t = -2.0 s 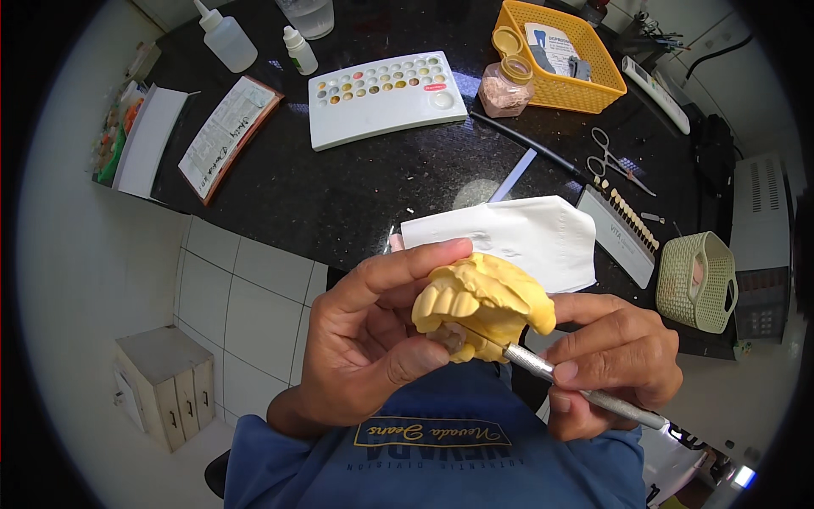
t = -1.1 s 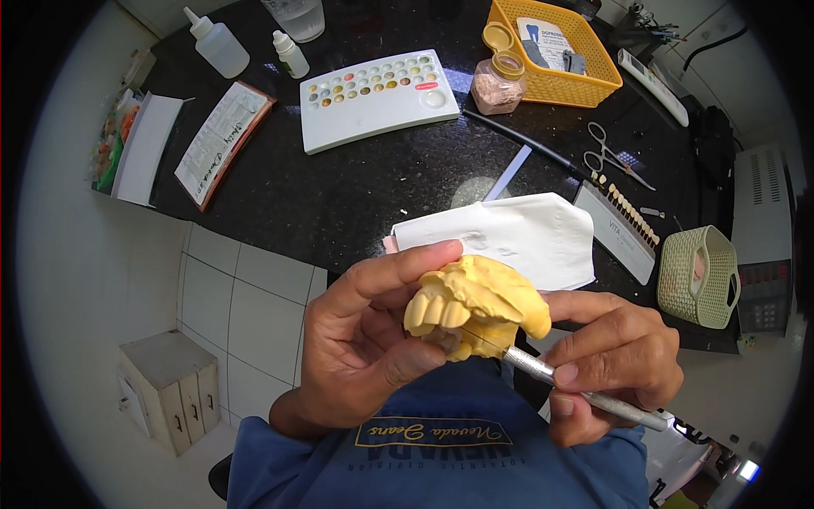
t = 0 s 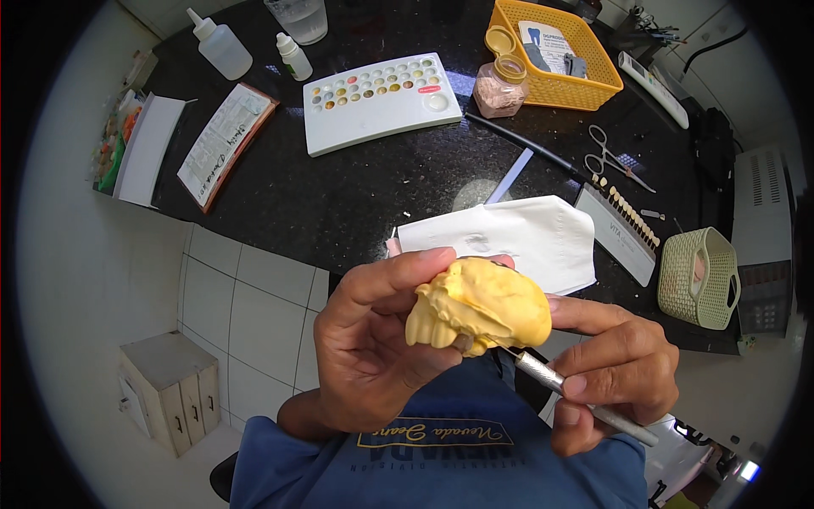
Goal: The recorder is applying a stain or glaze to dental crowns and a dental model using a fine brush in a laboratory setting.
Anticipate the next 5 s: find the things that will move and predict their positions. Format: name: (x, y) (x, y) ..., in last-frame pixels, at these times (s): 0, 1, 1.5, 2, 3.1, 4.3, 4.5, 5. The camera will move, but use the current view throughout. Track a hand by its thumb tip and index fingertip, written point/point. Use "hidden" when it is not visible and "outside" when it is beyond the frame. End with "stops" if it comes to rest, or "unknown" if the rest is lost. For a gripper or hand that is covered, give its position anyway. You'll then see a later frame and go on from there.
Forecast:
yellow dental model: (480, 305) (478, 314) (462, 306) hidden (500, 309) (496, 302) (492, 301) (496, 266)
small ivory dental crown: (460, 342) hidden hidden hidden (451, 322) (449, 318) (445, 316) (463, 283)
silver metal craft knife: (579, 394) (580, 396) (581, 389) (583, 392) (608, 368) (592, 355) (600, 356) (604, 265)
left hand: (461, 371)/(407, 232) (457, 366)/(436, 253) (452, 359)/(389, 223) unknown
right hand: (535, 395)/(572, 380) (535, 401)/(569, 379) (543, 391)/(568, 377) (553, 387)/(572, 374) (578, 380)/(608, 352) (555, 366)/(584, 339) (564, 367)/(596, 336) (527, 338)/(575, 194)

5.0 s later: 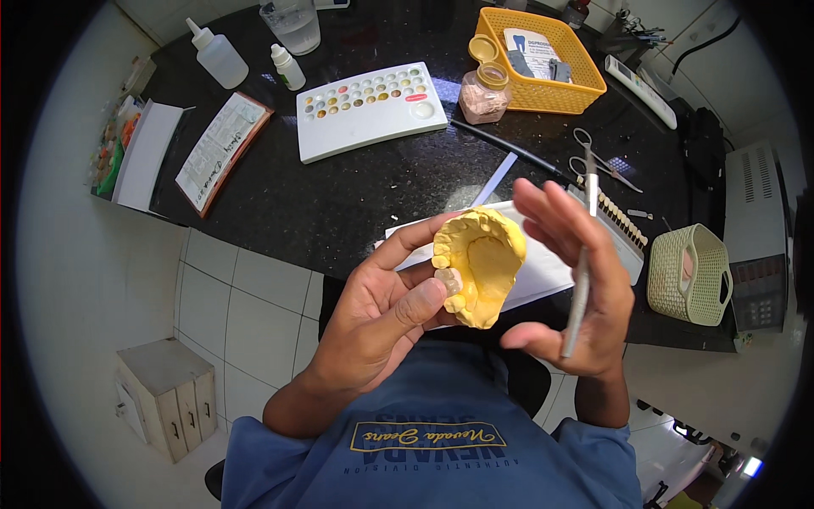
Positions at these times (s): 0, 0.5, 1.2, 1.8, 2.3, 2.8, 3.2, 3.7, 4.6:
yellow dental model: (480, 265) (522, 250) (524, 252) (521, 253) (521, 254) (519, 257) (517, 257) (518, 261) (602, 151)
small ivory dental crown: (448, 281) (489, 266) (494, 269) (493, 271) (494, 272) (493, 275) (491, 276) (488, 278) (415, 264)
silver metal craft knife: (585, 261) (586, 247) (583, 250) (581, 253) (582, 253) (581, 254) (580, 253) (581, 256) (631, 173)
left hand: (444, 280)/(450, 222) (480, 261)/(483, 237) (488, 262)/(486, 259) stops
right hand: (511, 334)/(555, 193) (500, 340)/(538, 200) (504, 331)/(533, 208) (504, 330)/(531, 210) (504, 333)/(532, 212) (501, 336)/(530, 213) (501, 339)/(528, 213) (503, 340)/(530, 216) (582, 177)/(614, 136)

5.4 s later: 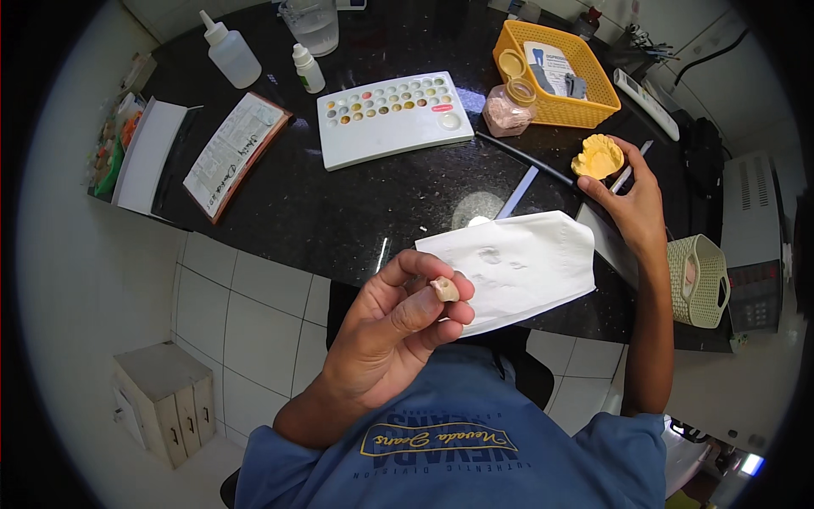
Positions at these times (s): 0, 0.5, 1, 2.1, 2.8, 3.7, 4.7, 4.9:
small ivory dental crown: (445, 289) (412, 294) (401, 291) (408, 340) (402, 319) (402, 326) (393, 316) (379, 321)
silver metal craft knife: (628, 171) (657, 179) (634, 165) (627, 200) stops
black fine-tipped brush: (532, 160) (532, 160) (532, 160) (527, 291) (497, 327) (486, 322) outside outside
white paper tissue: (509, 270) (509, 270) (509, 270) (490, 273) (537, 256) stops
left hand: (425, 293)/(435, 267) (404, 293)/(401, 279) (396, 293)/(395, 281) (408, 343)/(404, 324) (399, 316)/(391, 306) (399, 330)/(385, 314) (391, 317)/(388, 307) (379, 319)/(375, 310)
right hand: (580, 183)/(607, 142) (637, 169)/(637, 150) (628, 186)/(638, 174) (499, 313)/(508, 281) (469, 313)/(484, 299) (456, 318)/(473, 303) outside outside

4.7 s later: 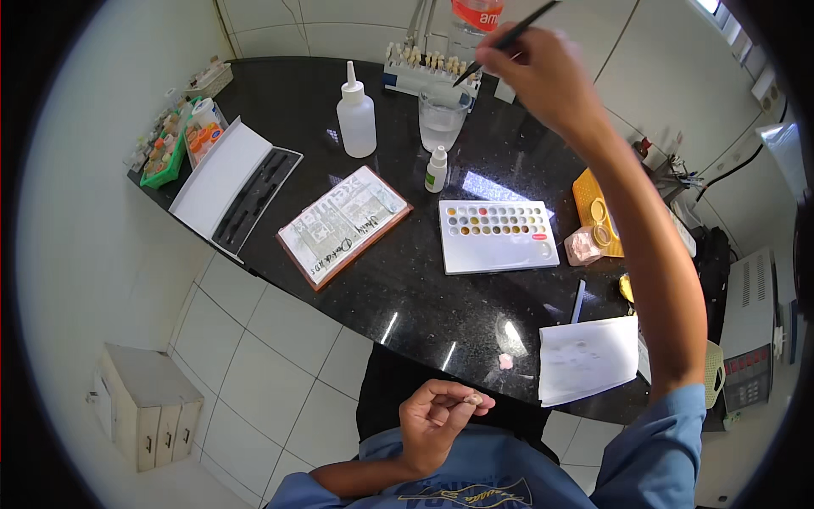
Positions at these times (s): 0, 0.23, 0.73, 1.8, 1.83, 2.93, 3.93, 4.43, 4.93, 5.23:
small ivory dental crown: (473, 400) (462, 403) (536, 413) (479, 404) (480, 404) (483, 400) (491, 396) stops
black fine-tipped brush: (505, 42) (470, 70) (630, 381) (561, 407) (560, 405) (558, 402) (545, 415) stops
left hand: (471, 400)/(470, 392) (461, 401)/(458, 394) (535, 410)/(531, 395) (478, 401)/(464, 386) (479, 401)/(465, 386) (479, 402)/(465, 389) (484, 400)/(475, 387) unknown
right hand: (486, 54)/(491, 50) (457, 84)/(468, 83) (620, 374)/(626, 365) (529, 401)/(543, 391) (529, 402)/(544, 391) (531, 414)/(548, 397) (531, 434)/(548, 417) stops

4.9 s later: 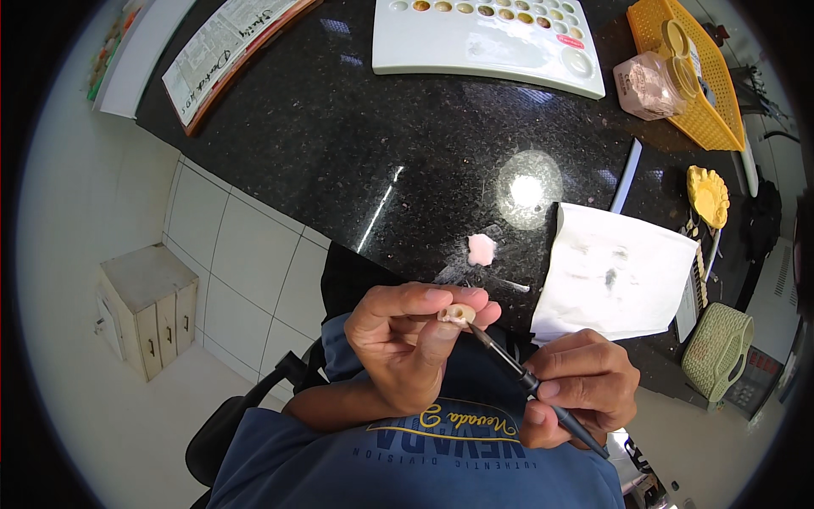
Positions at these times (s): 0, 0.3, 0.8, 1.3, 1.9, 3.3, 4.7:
small ivory dental crown: (457, 314) (458, 315) (461, 316) (434, 308) (449, 328) stops
black fine-tipped brush: (539, 389) (539, 389) (560, 388) (575, 362) (572, 357) (549, 392) (544, 391)
left hand: (444, 319)/(429, 295) (447, 320)/(431, 293) (449, 317)/(433, 296) (431, 306)/(403, 283) (441, 326)/(444, 308) (447, 322)/(443, 304) (444, 324)/(450, 306)
right hand: (509, 401)/(543, 387) (510, 402)/(544, 385) (534, 402)/(561, 388) (534, 331)/(560, 319) (527, 335)/(555, 318) (517, 402)/(549, 389) (513, 405)/(544, 389)

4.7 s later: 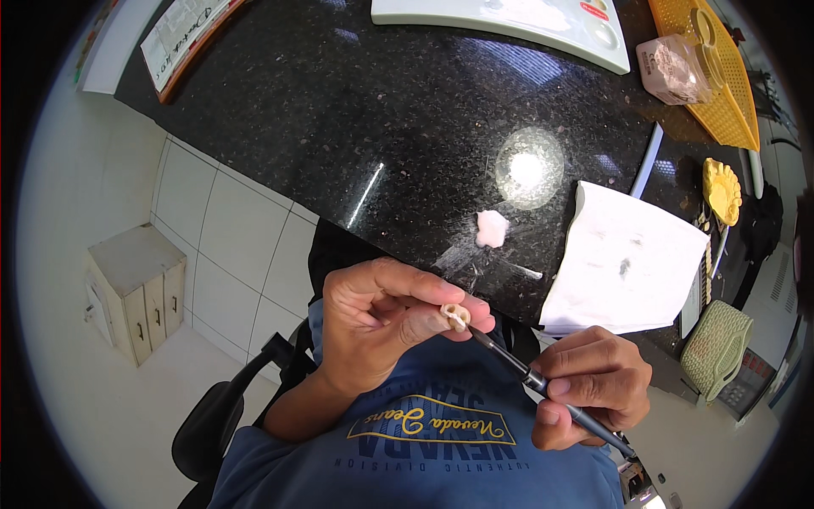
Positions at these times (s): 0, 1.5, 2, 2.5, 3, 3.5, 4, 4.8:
small ivory dental crown: (455, 316) (459, 317) (464, 327) (440, 306) (431, 302) (439, 298) stops
black fine-tipped brush: (552, 391) (565, 388) (602, 347) (581, 348) (579, 349) (575, 351) (542, 380) (538, 382)
left hand: (443, 313)/(451, 293) (447, 322)/(448, 297) (458, 334)/(457, 312) (438, 309)/(423, 301) (431, 294)/(411, 297) (434, 293)/(415, 297) (433, 294)/(421, 295) (435, 295)/(424, 297)
right hand: (516, 404)/(552, 389) (536, 401)/(566, 385) (570, 348)/(594, 320) (546, 330)/(581, 321) (536, 333)/(576, 321) (537, 348)/(573, 332) (518, 401)/(546, 381) (510, 401)/(538, 382)

